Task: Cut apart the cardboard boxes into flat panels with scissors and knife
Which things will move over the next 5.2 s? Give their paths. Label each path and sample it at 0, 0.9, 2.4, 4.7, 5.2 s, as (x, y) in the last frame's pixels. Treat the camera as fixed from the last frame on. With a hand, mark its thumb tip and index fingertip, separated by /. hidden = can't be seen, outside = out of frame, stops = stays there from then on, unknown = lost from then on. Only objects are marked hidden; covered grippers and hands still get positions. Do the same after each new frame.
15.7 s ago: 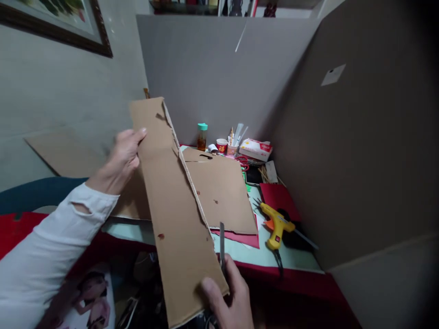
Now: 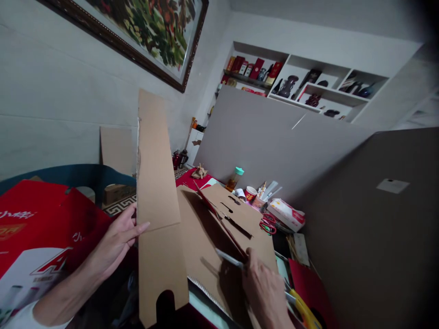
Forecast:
utility knife: (233, 260) (219, 264) (296, 258) outside (302, 275)
notched brown cardboard strip: (158, 206) (186, 232) (231, 261) (311, 319) (241, 263)
red printed cardboard panel with brown flap: (257, 245) (255, 258) (260, 236) outside (268, 250)
large red and brown cardboard panel: (202, 247) (202, 247) (202, 247) (167, 265) (156, 257)
left hand: (154, 220)/(151, 200) (187, 241)/(175, 225) (242, 310)/(251, 276) (211, 209)/(210, 209) (213, 210)/(217, 213)
right hand: (256, 265)/(246, 260) (222, 270)/(220, 270) (269, 257)/(270, 252) outside/(353, 316) (280, 267)/(270, 261)

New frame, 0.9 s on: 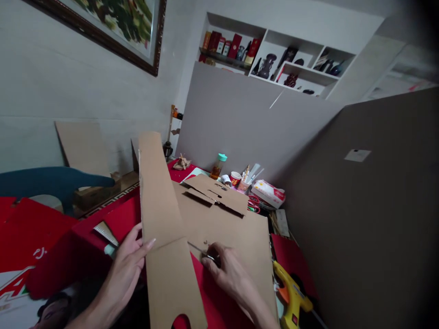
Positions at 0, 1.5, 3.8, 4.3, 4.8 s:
utility knife: (204, 253) (274, 236) outside (281, 249) (285, 242)
notched brown cardboard strip: (165, 228) (211, 251) (289, 288) (225, 249) (233, 249)
red printed cardboard panel with brown flap: (237, 242) (234, 224) (346, 295) (249, 233) (251, 227)
large red and brown cardboard panel: (155, 229) (155, 229) (155, 262) (143, 255) (143, 240)
left hand: (164, 238)/(154, 222) (217, 304)/(230, 264) (193, 200)/(194, 199) (198, 200)/(202, 203) outside/(191, 311)
right hand: (207, 259)/(206, 259) (248, 240)/(251, 234) (343, 300)/(324, 277) (262, 245)/(253, 241) (263, 239)/(257, 236)

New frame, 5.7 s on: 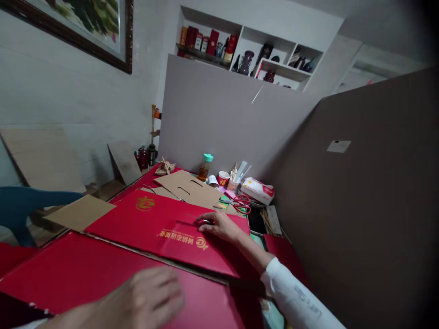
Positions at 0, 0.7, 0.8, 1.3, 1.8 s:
utility knife: (206, 221) (212, 194) (213, 194) (218, 197) hidden
red printed cardboard panel with brown flap: (168, 230) (158, 227) stops
brown cardboard piece with handle slots: (190, 189) (190, 189) (190, 189) (189, 187) (200, 173)
right hand: (198, 229)/(197, 225) (213, 201)/(217, 200) (214, 200)/(219, 200) (214, 197)/(217, 197) (229, 180)/(229, 182)

